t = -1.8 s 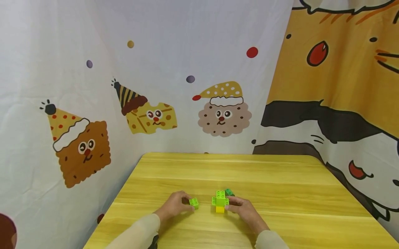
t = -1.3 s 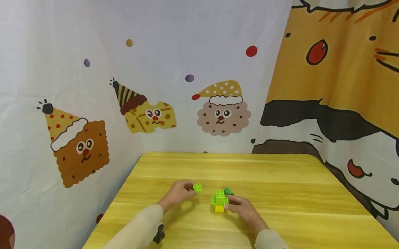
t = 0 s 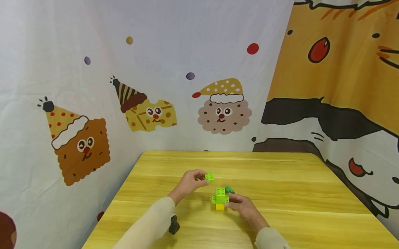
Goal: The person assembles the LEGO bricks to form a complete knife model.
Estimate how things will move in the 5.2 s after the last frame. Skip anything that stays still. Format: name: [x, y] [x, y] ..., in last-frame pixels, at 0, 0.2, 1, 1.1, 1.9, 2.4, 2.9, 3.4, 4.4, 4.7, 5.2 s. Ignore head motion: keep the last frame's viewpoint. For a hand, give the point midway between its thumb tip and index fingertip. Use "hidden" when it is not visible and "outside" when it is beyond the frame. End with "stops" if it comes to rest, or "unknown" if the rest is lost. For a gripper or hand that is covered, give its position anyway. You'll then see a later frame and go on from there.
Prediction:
small lime green brick: [209, 177] [211, 178] [218, 183] [219, 184] [221, 188] stops
left hand: [211, 180] [212, 180] [219, 186] [219, 186] [221, 190] [222, 191] [223, 190] [224, 191] [223, 191] [223, 192] [223, 194]

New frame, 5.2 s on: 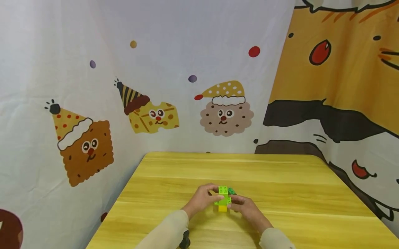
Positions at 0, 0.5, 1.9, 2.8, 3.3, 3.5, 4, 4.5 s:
dark green brick: [232, 192] [232, 192] [231, 191] [236, 186] [238, 184] [235, 183] [229, 181] [224, 183]
right hand: [229, 202] [236, 196] [232, 193] [237, 188] [238, 185] [235, 184] [229, 183] [224, 186]

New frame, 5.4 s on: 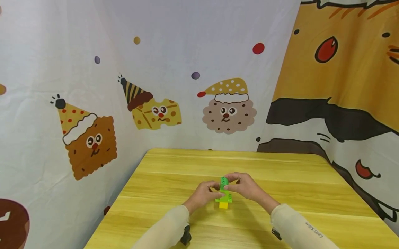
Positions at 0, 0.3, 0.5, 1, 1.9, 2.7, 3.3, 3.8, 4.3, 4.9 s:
left hand: [226, 192] [226, 192] [226, 192] [226, 193] [226, 193] [226, 193] [226, 192] [226, 193] [225, 193] [220, 199]

